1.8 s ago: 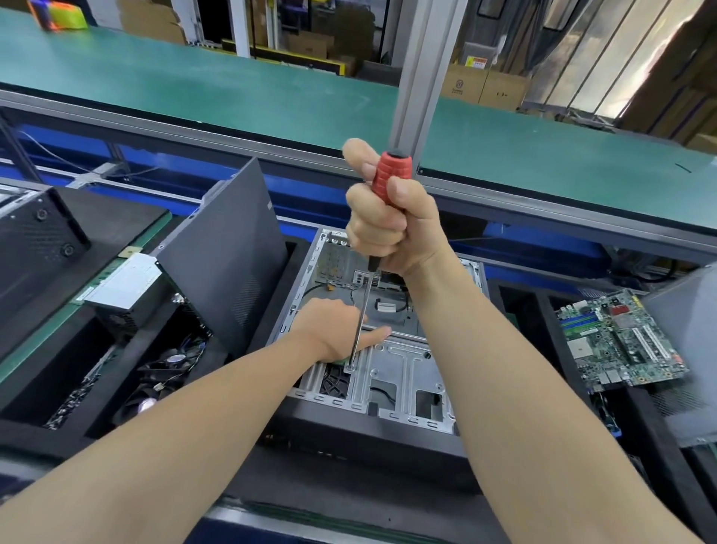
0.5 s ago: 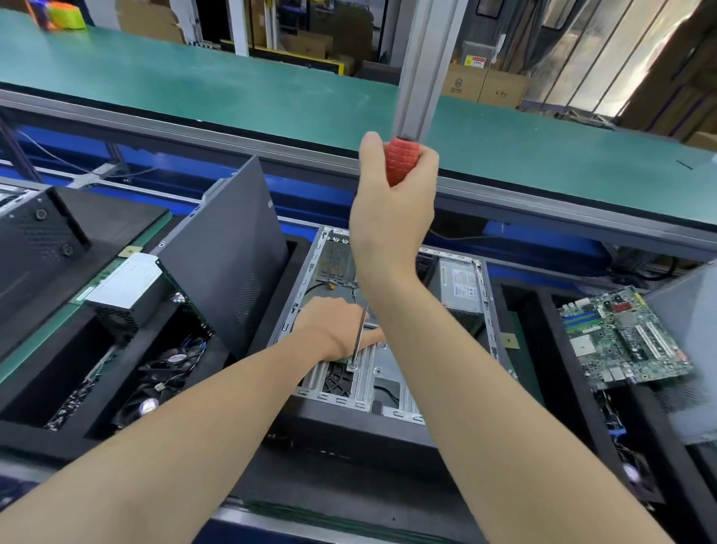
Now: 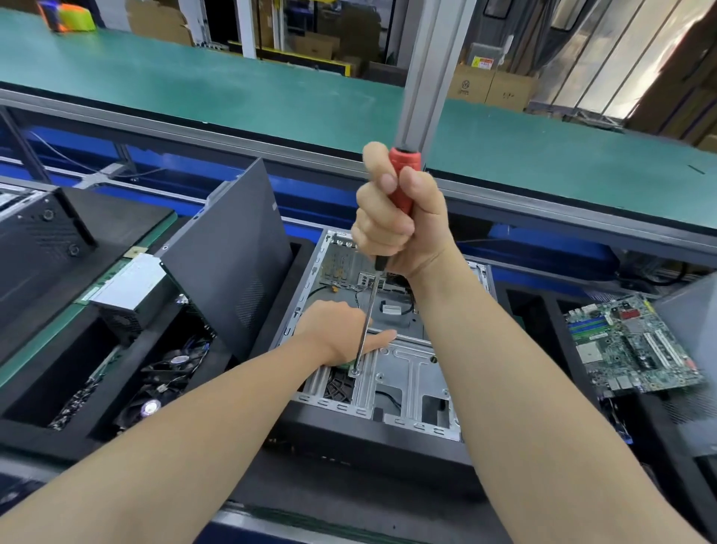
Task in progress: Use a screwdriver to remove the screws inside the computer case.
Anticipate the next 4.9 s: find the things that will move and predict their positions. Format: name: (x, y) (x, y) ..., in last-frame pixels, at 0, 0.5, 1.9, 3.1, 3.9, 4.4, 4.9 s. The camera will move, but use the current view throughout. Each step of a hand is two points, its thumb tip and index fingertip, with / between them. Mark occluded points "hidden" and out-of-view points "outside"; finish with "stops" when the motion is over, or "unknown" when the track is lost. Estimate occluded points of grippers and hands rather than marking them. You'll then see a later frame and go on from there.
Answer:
red-handled screwdriver: (402, 183) (410, 173) (393, 168) (358, 190) (381, 198) (383, 162) (362, 175)
left hand: (396, 332)/(345, 336) (376, 334)/(345, 336) (395, 333)/(352, 330) (396, 333)/(352, 334) (396, 334)/(362, 331) (396, 333)/(361, 328) (395, 332)/(360, 336)
right hand: (357, 164)/(356, 180) (376, 144)/(384, 178) (341, 185)/(351, 190) (335, 159)/(343, 173) (347, 163)/(343, 178) (335, 167)/(361, 183) (336, 177)/(338, 173)

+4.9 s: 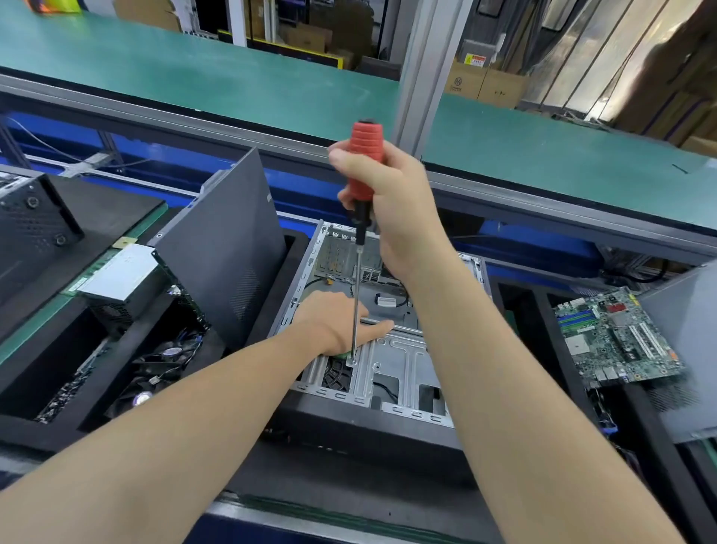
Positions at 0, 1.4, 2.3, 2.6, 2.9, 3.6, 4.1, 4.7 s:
red-handled screwdriver: (364, 163) (398, 149) (395, 155) (384, 156) (411, 166) (434, 148) (435, 147) (431, 156)
left hand: (392, 323)/(357, 327) (394, 324)/(343, 328) (393, 323)/(348, 321) (393, 324)/(345, 319) (378, 325)/(342, 327) (387, 321)/(360, 323) (359, 358)/(355, 356) (350, 360)/(351, 358)
right hand: (338, 164)/(340, 160) (346, 169)/(385, 187) (342, 178)/(380, 189) (351, 156)/(360, 161) (368, 165)/(382, 175) (380, 161)/(411, 180) (382, 161)/(410, 179) (379, 170)/(407, 187)

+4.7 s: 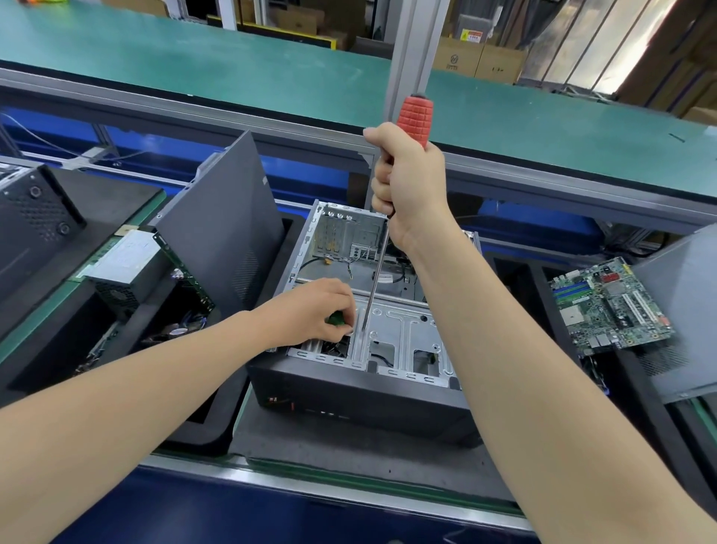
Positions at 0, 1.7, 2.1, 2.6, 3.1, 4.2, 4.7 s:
red-handled screwdriver: (414, 123) (632, 324) (639, 355) (595, 354) (592, 419) (630, 406) (630, 406)
left hand: (347, 329)/(348, 327) (551, 375)/(547, 345) (562, 397)/(542, 392) (529, 336)/(539, 335) (547, 397)/(564, 401) (476, 276)/(495, 278) (388, 273)/(373, 289)
right hand: (365, 140)/(393, 155) (572, 329)/(567, 319) (581, 364)/(569, 340) (549, 361)/(539, 345) (545, 404)/(543, 414) (497, 280)/(490, 278) (398, 293)/(422, 312)

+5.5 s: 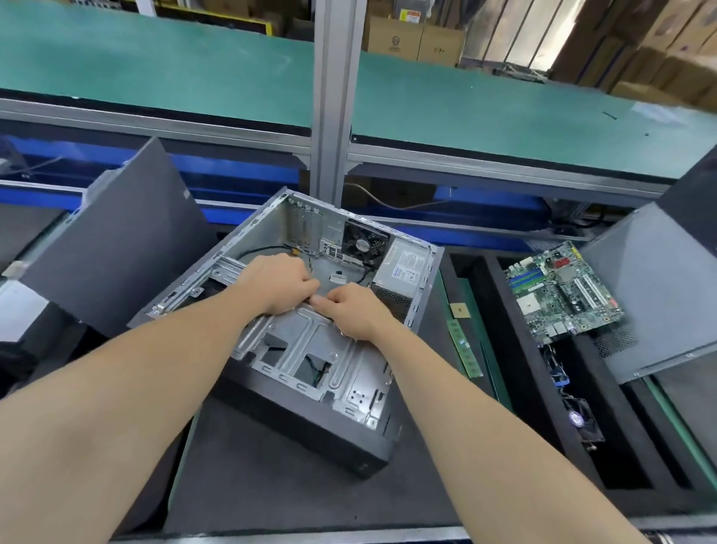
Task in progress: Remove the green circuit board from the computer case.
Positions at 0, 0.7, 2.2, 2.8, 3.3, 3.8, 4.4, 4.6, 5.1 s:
open computer case: (308, 320) (309, 325) (308, 318) (301, 323) (309, 321) (334, 332) (335, 337) (333, 333) (335, 322)
left hand: (313, 280)/(288, 294) (303, 283)/(284, 260) (298, 281)/(308, 239) (303, 258)/(271, 240) (313, 256)/(287, 233) (351, 266)/(339, 240) (343, 262)/(336, 229) (339, 264)/(322, 235) (348, 259)/(336, 239)
right hand: (312, 298)/(340, 318) (331, 283)/(324, 285) (391, 331)/(403, 296) (337, 229)/(350, 219) (369, 235)/(377, 228) (419, 265)/(431, 262) (407, 299)/(428, 263) (357, 283)/(359, 246) (368, 275)/(376, 250)

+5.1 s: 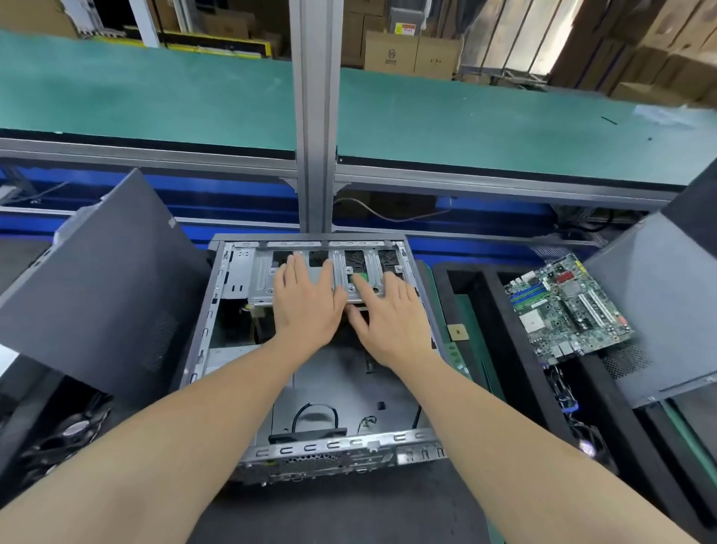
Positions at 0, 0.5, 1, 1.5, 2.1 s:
green circuit board (hard drive): (358, 277) (358, 277) (358, 277) (374, 318) (375, 372)
left hand: (334, 286)/(322, 265) (345, 282)/(339, 256) (340, 295)/(342, 278) (363, 329)/(371, 330) (366, 349)/(369, 346)
right hand: (354, 304)/(363, 275) (367, 302)/(376, 275) (366, 316)/(367, 332) (384, 313)/(387, 322) (380, 365)/(375, 363)

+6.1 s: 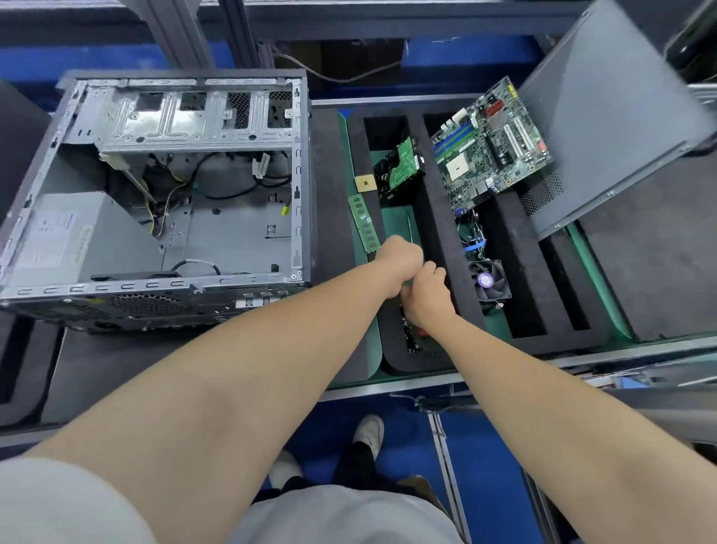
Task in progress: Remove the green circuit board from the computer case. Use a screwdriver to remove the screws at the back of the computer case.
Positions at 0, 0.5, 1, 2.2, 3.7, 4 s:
red-handled screwdriver: (419, 316) (369, 234) (174, 255) (104, 363) outside outside
left hand: (404, 252)/(410, 252) (352, 177)/(375, 178) (105, 202)/(119, 208) (17, 289)/(52, 253) (18, 441)/(38, 410) (15, 427)/(42, 404)
right hand: (404, 287)/(422, 277) (368, 190)/(363, 199) (117, 232)/(134, 231) (39, 324)/(62, 321) outside outside

